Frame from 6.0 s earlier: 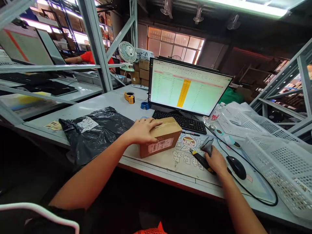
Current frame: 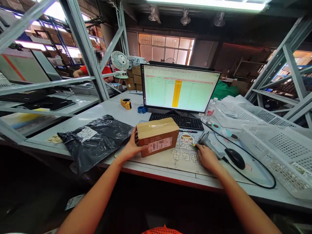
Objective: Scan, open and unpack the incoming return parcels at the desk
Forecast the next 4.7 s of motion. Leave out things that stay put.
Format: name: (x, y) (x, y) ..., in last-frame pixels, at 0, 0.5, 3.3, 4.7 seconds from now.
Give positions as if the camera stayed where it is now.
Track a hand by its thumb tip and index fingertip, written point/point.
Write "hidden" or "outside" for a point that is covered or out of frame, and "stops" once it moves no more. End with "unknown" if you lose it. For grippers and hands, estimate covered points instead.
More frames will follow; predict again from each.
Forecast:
brown cardboard box: (157, 136) (156, 142) (158, 140) (160, 145)
black and yellow utility knife: (197, 150) (192, 147) (195, 147) (191, 155)
left hand: (148, 146)/(137, 126) (142, 149)/(147, 137) unknown
right hand: (199, 150)/(196, 144) (183, 133)/(180, 137) (193, 149)/(193, 144) (183, 144)/(184, 135)

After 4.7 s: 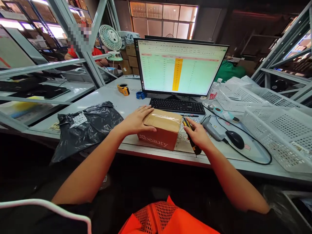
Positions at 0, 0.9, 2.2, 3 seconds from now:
black and yellow utility knife: (192, 136) (200, 118) (193, 123) (205, 138)
left hand: (156, 130)/(152, 108) (158, 130)/(155, 119) (157, 117)/(157, 115) (156, 100)/(150, 108)
right hand: (184, 127)/(184, 118) (192, 121)/(188, 110) (203, 129)/(192, 122) (169, 126)/(168, 127)

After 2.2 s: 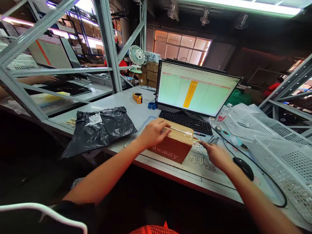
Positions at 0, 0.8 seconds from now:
brown cardboard box: (173, 142) (165, 141)
black and yellow utility knife: (202, 143) (216, 161)
left hand: (171, 131)/(171, 129) (171, 115)/(163, 121)
right hand: (212, 150)/(201, 142) (180, 142)/(179, 142)

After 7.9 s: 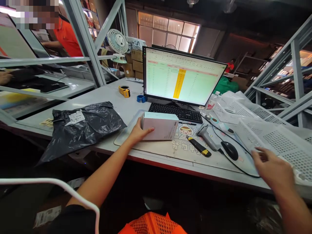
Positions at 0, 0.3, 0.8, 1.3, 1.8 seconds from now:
gray barcode scanner: (208, 138) (204, 131) (202, 130) (200, 129) (204, 127)
left hand: (153, 128)/(145, 117) (153, 132)/(146, 123) (153, 132)/(146, 124) (153, 133)/(145, 123) (148, 134)/(142, 123)
right hand: (252, 151)/(252, 150) (205, 137)/(209, 133) unknown

